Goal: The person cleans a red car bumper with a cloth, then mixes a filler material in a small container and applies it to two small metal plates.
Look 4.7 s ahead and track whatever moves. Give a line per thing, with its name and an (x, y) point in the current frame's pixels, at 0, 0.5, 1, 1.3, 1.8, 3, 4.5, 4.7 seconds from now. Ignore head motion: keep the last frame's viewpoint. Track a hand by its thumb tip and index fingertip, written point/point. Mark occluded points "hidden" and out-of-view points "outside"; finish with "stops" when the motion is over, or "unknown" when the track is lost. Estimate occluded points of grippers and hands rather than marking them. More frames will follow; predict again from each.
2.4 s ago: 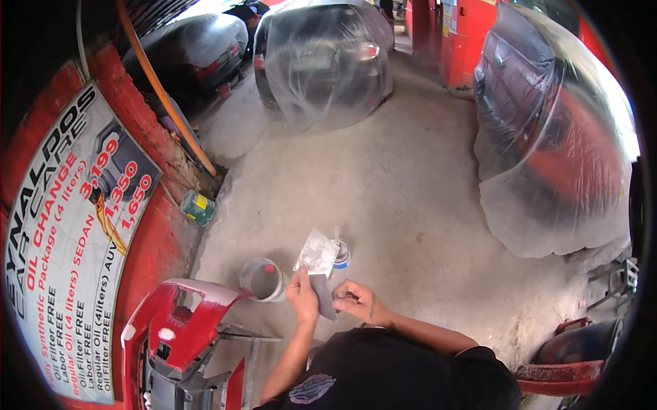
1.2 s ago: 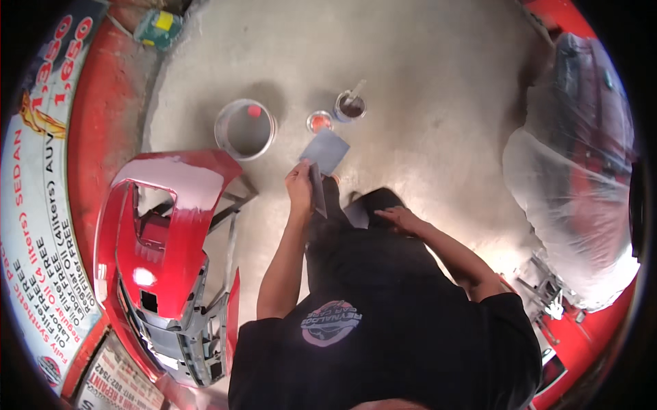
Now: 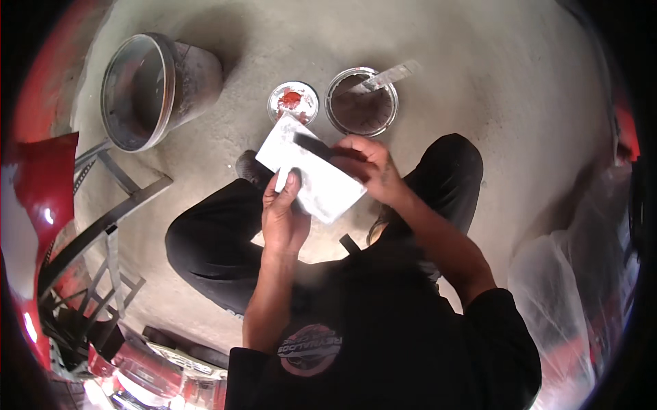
square metal mixing plate: (320, 182) (313, 169) (319, 115) (319, 116) (319, 121) (318, 114) (279, 139) (292, 163)
metal spreader plate: (285, 143) (282, 150) hidden hidden hidden (280, 91) (246, 114) (258, 128)
long metal stirring stick: (384, 78) (377, 101) (379, 108) (385, 107) (395, 87) (439, 99) (400, 94) (369, 80)
left hand: (291, 177)/(294, 164) (300, 162)/(296, 158) (334, 125)/(326, 123) (336, 122)/(327, 122) (325, 126)/(319, 125) (280, 112)/(293, 98) (245, 142)/(256, 119) (257, 162)/(274, 137)
right hand: (341, 157)/(336, 152) (384, 98)/(381, 91) (402, 117)/(380, 109) (389, 112)/(383, 101) (400, 84)/(395, 81) (532, 144)/(517, 118) (448, 111)/(443, 97) (395, 122)/(397, 102)

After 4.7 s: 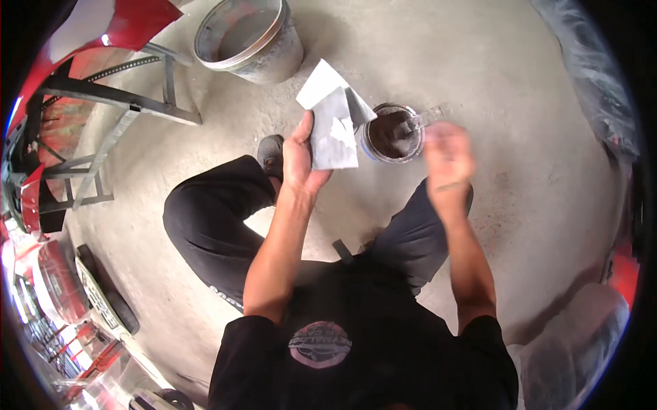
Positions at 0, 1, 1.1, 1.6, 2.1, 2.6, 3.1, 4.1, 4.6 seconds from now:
square metal mixing plate: (333, 131) (234, 182) (217, 180) (218, 181) (213, 175) (216, 126) (214, 125) (226, 95) hidden
metal spreader plate: (326, 88) (346, 145) (338, 137) (334, 120) (332, 120) (334, 112) (331, 119) (338, 91) hidden
left hand: (309, 111)/(331, 104) (196, 175)/(212, 162) (179, 173)/(197, 160) (176, 178)/(195, 161) (169, 176)/(184, 158) (171, 129)/(189, 114) (175, 129)/(189, 114) (200, 91)/(208, 85) unknown
right hand: (429, 138)/(436, 124) (344, 154)/(343, 146) (340, 146)/(340, 141) (333, 125)/(337, 123) (330, 125)/(333, 122) (338, 111)/(343, 115) (334, 132)/(331, 122) (350, 95)/(347, 82) unknown

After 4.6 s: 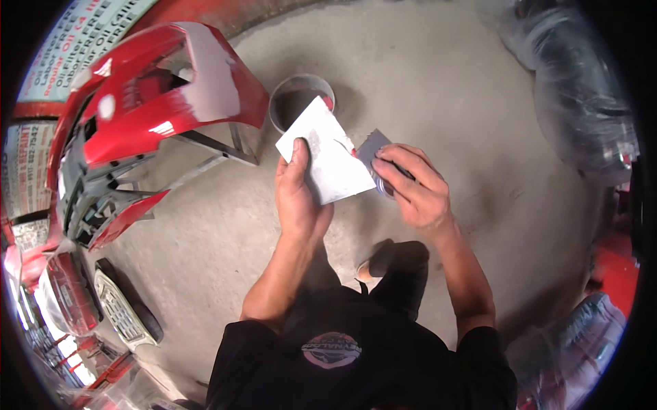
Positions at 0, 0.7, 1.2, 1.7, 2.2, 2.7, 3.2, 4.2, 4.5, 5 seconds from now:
square metal mixing plate: (325, 152) (196, 383) (121, 387) (131, 379) (113, 374) (126, 368) (145, 358) (129, 373) (152, 365) (127, 370)
metal spreader plate: (378, 159) outside outside (98, 377) (107, 385) (135, 382) (139, 395) (143, 365) (139, 356) (128, 366)
left hand: (293, 145)/(307, 129) (154, 382)/(150, 340) (107, 385)/(99, 360) (107, 369)/(108, 354) (100, 372)/(103, 361) (111, 366)/(120, 360) (136, 363)/(134, 347) (124, 383)/(126, 371) (143, 371)/(140, 356) (122, 372)/(132, 369)

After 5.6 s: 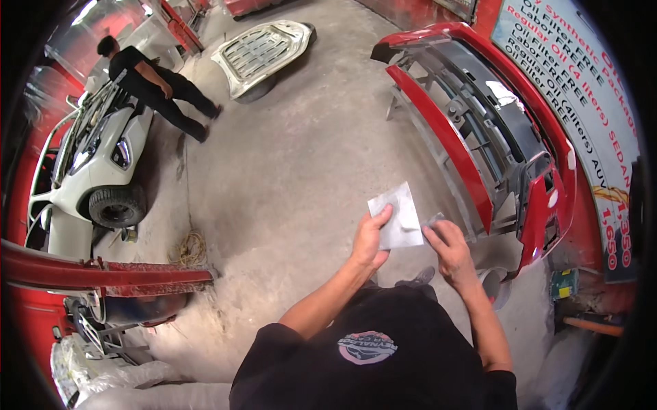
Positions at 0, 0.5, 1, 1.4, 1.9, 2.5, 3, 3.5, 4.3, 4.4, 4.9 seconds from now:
square metal mixing plate: (396, 216) (402, 196) (399, 213) (397, 213) (362, 198) (383, 208) (372, 205) (393, 223) (382, 227) (383, 220) (380, 210)
metal spreader plate: (435, 222) (426, 213) (426, 220) (414, 206) (403, 221) (400, 210) (411, 218) (413, 207) (415, 225) (421, 231) (404, 238)
left hand: (391, 204)/(400, 200) (386, 178)/(394, 201) (392, 202)/(400, 198) (382, 195)/(394, 213) (351, 188)/(362, 199) (372, 193)/(381, 209) (366, 190)/(375, 195) (382, 202)/(387, 220) (372, 209)/(384, 207) (369, 203)/(382, 205) (362, 191)/(371, 215)
right hand: (440, 247)/(427, 230) (437, 233)/(423, 216) (441, 241)/(422, 228) (431, 227)/(414, 209) (422, 248)/(401, 234) (415, 230)/(399, 212) (428, 243)/(408, 228) (427, 229)/(412, 207) (427, 248)/(411, 231) (433, 247)/(417, 229) (417, 256)/(401, 240)

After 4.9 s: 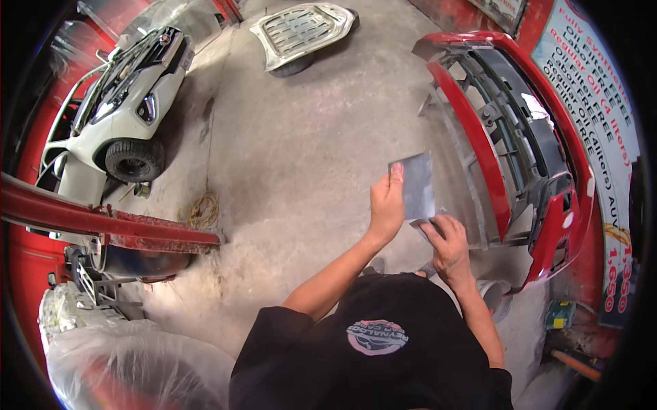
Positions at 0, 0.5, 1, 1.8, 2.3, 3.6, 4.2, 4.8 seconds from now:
square metal mixing plate: (413, 188) (417, 203) (403, 187) (416, 197) (417, 200) (414, 201) (425, 201) (425, 198)
metal spreader plate: (429, 221) (448, 214) (426, 218) (473, 198) (451, 209) (452, 219) stops
left hand: (398, 165)/(402, 191) (413, 186)/(422, 184) (390, 169)/(396, 187) (410, 181)/(416, 180) (418, 186)/(422, 187) (416, 188)/(422, 187) (424, 188)/(428, 204) (420, 184)/(429, 181)
right hand: (438, 242)/(426, 222) (454, 238)/(444, 217) (434, 238)/(422, 220) (469, 230)/(460, 207) (450, 239)/(438, 216) (454, 243)/(446, 219) (450, 239)/(439, 218) (454, 247)/(443, 224)

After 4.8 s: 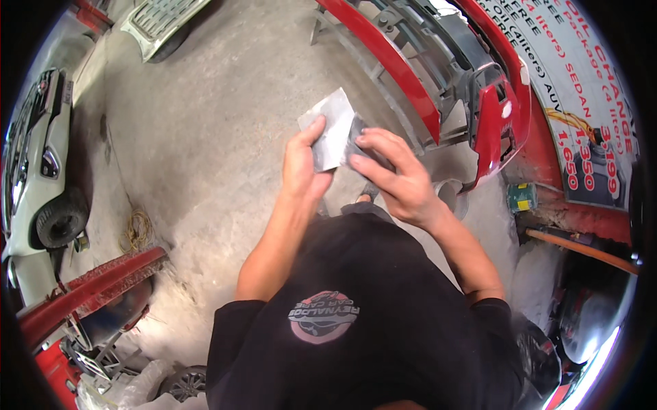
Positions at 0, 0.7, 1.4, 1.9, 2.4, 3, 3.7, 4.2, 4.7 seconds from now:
square metal mixing plate: (328, 128) (327, 136) (316, 123) (337, 123) (328, 107) (352, 112) (371, 118) (442, 102) (476, 116)
metal spreader plate: (361, 145) (363, 147) (359, 142) (364, 130) (364, 136) (374, 141) (421, 150) (450, 141) (498, 134)
left hand: (316, 115)/(327, 108) (325, 125)/(331, 121) (308, 117)/(319, 110) (320, 110)/(335, 126) (319, 102)/(331, 102) (334, 93)/(349, 107) (356, 92)/(370, 96) (434, 70)/(435, 88) (476, 96)/(474, 98)
right hand: (382, 176)/(357, 156) (383, 177)/(359, 156) (376, 176)/(358, 156) (378, 157)/(359, 135) (376, 170)/(360, 144) (369, 165)/(360, 144) (417, 170)/(414, 146) (444, 166)/(445, 144) (493, 163)/(497, 139)

